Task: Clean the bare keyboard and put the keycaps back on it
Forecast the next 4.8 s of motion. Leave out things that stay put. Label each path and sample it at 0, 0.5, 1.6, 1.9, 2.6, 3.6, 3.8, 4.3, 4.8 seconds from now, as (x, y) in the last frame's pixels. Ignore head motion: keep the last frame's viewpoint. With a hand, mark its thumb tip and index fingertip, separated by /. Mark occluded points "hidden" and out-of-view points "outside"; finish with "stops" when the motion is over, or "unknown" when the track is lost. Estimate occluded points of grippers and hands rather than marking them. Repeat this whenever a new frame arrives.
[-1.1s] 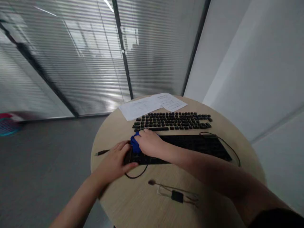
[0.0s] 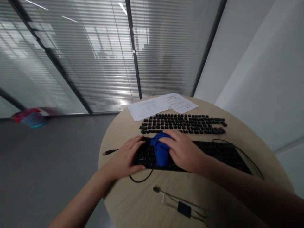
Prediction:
blue cleaning cloth: (161, 149) (150, 147) (179, 140) (159, 141) (220, 144) (237, 155) (222, 149) (164, 153) (240, 157)
left hand: (145, 169)/(145, 144) (144, 166)/(146, 140) (143, 163)/(146, 139) (142, 162)/(146, 139) (144, 164)/(147, 139) (145, 165)/(147, 139) (145, 164)/(147, 139) (142, 163)/(146, 139) (142, 161)/(146, 138)
right hand: (172, 148)/(160, 142) (154, 150)/(151, 145) (188, 144)/(177, 135) (169, 146)/(164, 144) (225, 147)/(215, 138) (251, 163)/(241, 156) (230, 151)/(219, 142) (172, 161)/(165, 156) (259, 168)/(245, 160)

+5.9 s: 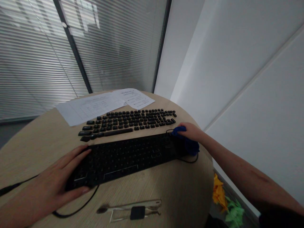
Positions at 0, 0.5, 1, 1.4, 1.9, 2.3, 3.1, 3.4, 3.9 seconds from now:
blue cleaning cloth: (187, 141) (194, 142) (189, 142) (185, 142) (126, 147) (80, 166) (72, 179) (74, 176) (70, 178)
left hand: (85, 184)/(89, 152) (85, 184)/(88, 152) (85, 184)/(89, 152) (86, 184)/(90, 151) (72, 180)/(80, 162) (63, 206)/(69, 195) (71, 205)/(65, 199) (65, 207)/(68, 202) (66, 205)/(66, 204)
right hand: (178, 132)/(177, 131) (186, 132)/(185, 131) (184, 133)/(183, 132) (185, 138)/(187, 138) (135, 146)/(129, 141) (80, 170)/(76, 166) (79, 187)/(71, 195) (85, 176)/(77, 184) (85, 176)/(75, 185)

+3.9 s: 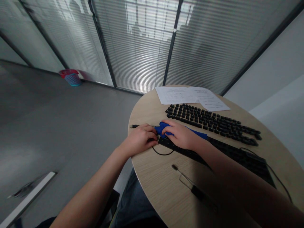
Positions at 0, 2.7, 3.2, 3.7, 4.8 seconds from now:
blue cleaning cloth: (162, 130) (186, 129) (177, 124) (184, 105) (181, 124)
right hand: (169, 134)/(163, 135) (162, 130)/(157, 132) (165, 126)/(163, 118) (190, 108)/(183, 98) (186, 125)/(183, 123)

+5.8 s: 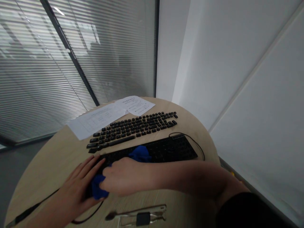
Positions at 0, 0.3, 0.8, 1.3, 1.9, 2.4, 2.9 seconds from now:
blue cleaning cloth: (101, 185) (132, 180) (176, 166) (204, 157) (140, 184) (139, 185) (129, 192)
left hand: (100, 192)/(103, 161) (103, 190)/(104, 160) (108, 194)/(107, 160) (109, 195)/(108, 161) (110, 198)/(108, 162) stops
right hand: (110, 185)/(111, 188) (144, 182)/(137, 181) (191, 170)/(178, 168) (213, 156)/(205, 158) (152, 181)/(142, 182) (146, 183)/(142, 184) (136, 193)/(126, 192)

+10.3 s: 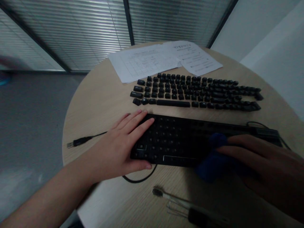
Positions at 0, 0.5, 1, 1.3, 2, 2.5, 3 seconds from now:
blue cleaning cloth: (216, 160) (139, 137) (177, 144) (153, 139) (227, 143) (246, 140) (265, 154)
left hand: (151, 165)/(155, 119) (146, 170)/(145, 120) (146, 168)/(144, 117) (145, 168)/(143, 117) (143, 161)/(143, 114) (136, 146)/(140, 110) (131, 140)/(139, 108)
right hand: (241, 165)/(218, 152) (151, 151)/(139, 142) (190, 145)/(169, 140) (151, 151)/(149, 145) (254, 155)/(233, 148) (253, 139)/(240, 123) (277, 136)/(264, 129)

